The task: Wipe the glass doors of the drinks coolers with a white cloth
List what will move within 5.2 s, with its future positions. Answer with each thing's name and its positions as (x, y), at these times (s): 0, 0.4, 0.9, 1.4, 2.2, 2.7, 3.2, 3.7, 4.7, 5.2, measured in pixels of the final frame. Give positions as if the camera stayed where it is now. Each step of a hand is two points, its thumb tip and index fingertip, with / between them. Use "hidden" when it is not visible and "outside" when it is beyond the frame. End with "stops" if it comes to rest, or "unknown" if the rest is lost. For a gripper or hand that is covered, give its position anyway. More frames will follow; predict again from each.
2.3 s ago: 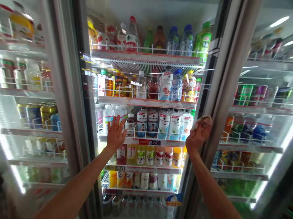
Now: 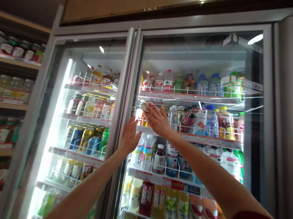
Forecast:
white cloth: (146, 107) (129, 128) (136, 152) (156, 155) (199, 146) (225, 158) (222, 150) (191, 151) (173, 149) (171, 151)
left hand: (141, 131)/(138, 119) (127, 135)/(124, 122) (132, 142)/(131, 129) (145, 150)/(144, 138) (158, 155)/(157, 144) (157, 155)/(158, 144) (157, 155)/(157, 144) (157, 155)/(157, 144) (173, 158)/(174, 146) (171, 165)/(173, 153)
right hand: (152, 114)/(148, 107) (135, 138)/(130, 133) (146, 156)/(140, 151) (166, 160)/(159, 153) (202, 160)/(201, 149) (212, 167)/(214, 155) (203, 162)/(208, 152) (189, 165)/(191, 154) (201, 163)/(205, 147) (203, 162)/(206, 148)

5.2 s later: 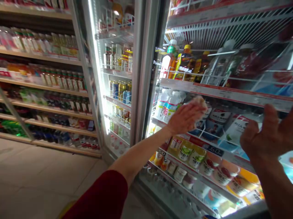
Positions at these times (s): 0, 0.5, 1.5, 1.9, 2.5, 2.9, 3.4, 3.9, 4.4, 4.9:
white cloth: (198, 106) (166, 88) (178, 122) (172, 101) (177, 108) (179, 93) (168, 71) (200, 93) (220, 89) (205, 44)
left hand: (193, 120)/(200, 109) (177, 109)/(181, 96) (171, 126)/(180, 120) (176, 120)/(176, 107) (172, 121)/(179, 113) (174, 111)/(182, 102) (173, 96)/(175, 80) (185, 100)/(200, 86) (198, 100)/(220, 88) (205, 87)/(226, 65)
right hand: (248, 126)/(273, 108) (248, 125)/(271, 107) (254, 122)/(269, 106) (253, 121)/(268, 106) (255, 122)/(268, 107) (255, 122)/(270, 107) (255, 122)/(269, 107) (256, 122)/(270, 107) stops

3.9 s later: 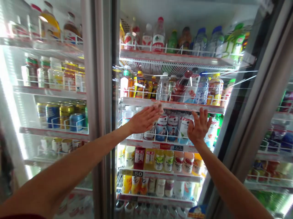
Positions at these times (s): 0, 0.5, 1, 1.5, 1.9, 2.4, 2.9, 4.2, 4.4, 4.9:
white cloth: (158, 109) (169, 105) (153, 77) (174, 99) (174, 100) (165, 113) (161, 93) (189, 97) (204, 108) (227, 128)
left hand: (149, 116)/(157, 104) (158, 114)/(169, 104) (160, 104)/(168, 91) (167, 114)/(176, 102) (166, 115)/(176, 104) (154, 116)/(163, 106) (162, 109)/(160, 89) (135, 107)/(132, 93) (133, 118)/(130, 106) (142, 131)/(142, 121)
right hand: (191, 121)/(193, 111) (191, 121)/(193, 112) (191, 121)/(193, 112) (192, 121)/(193, 112) (192, 122)/(193, 112) (192, 121)/(194, 112) (171, 112)/(169, 99) (183, 109)/(186, 98) (194, 119)/(198, 109) (200, 132)/(204, 124)

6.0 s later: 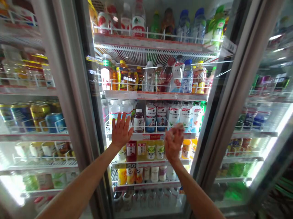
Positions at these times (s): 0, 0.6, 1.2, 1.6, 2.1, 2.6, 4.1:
white cloth: (176, 130) (155, 139) (197, 136) (185, 141) (192, 154) (189, 166) (160, 177)
left hand: (132, 127)/(129, 117) (131, 130)/(129, 119) (129, 140)/(127, 131) (126, 150)/(124, 143) (122, 164)/(116, 158) (119, 177)/(114, 172) (121, 188)/(118, 184)
right hand: (170, 141)/(169, 133) (155, 149)/(150, 143) (182, 144)/(182, 137) (175, 151)/(174, 144) (176, 154)/(179, 147) (175, 165)/(176, 158) (154, 184)/(155, 177)

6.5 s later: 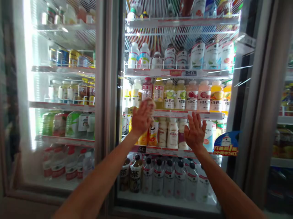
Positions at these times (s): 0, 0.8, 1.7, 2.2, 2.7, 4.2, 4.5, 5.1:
white cloth: (148, 106) (159, 116) (131, 113) (142, 125) (157, 146) (163, 123) (197, 120) (189, 129)
left hand: (153, 118)/(155, 107) (153, 124)/(160, 114) (137, 131)/(138, 120) (140, 139)/(143, 129) (145, 146)/(154, 139) (156, 133)/(156, 118) (150, 133)/(149, 120) (150, 133)/(149, 121)

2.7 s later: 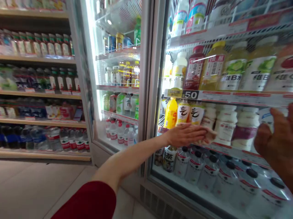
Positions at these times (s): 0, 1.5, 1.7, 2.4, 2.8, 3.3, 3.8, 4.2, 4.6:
white cloth: (206, 135) (221, 107) outside (280, 120) (285, 128) (248, 135) (231, 132) (243, 149) (265, 157)
left hand: (188, 132)/(201, 126) (205, 119)/(214, 98) (195, 118)/(199, 102) (196, 118)/(200, 102) (193, 120)/(196, 106) (191, 122)/(196, 109) (190, 126)/(195, 113) stops
right hand: (265, 123)/(265, 108) (204, 116)/(210, 103) (278, 117)/(282, 102) (252, 131)/(269, 117) (255, 137)/(273, 124) (244, 148)/(251, 136) (230, 143)/(232, 131) (242, 160)/(243, 148) (253, 166)/(259, 155)

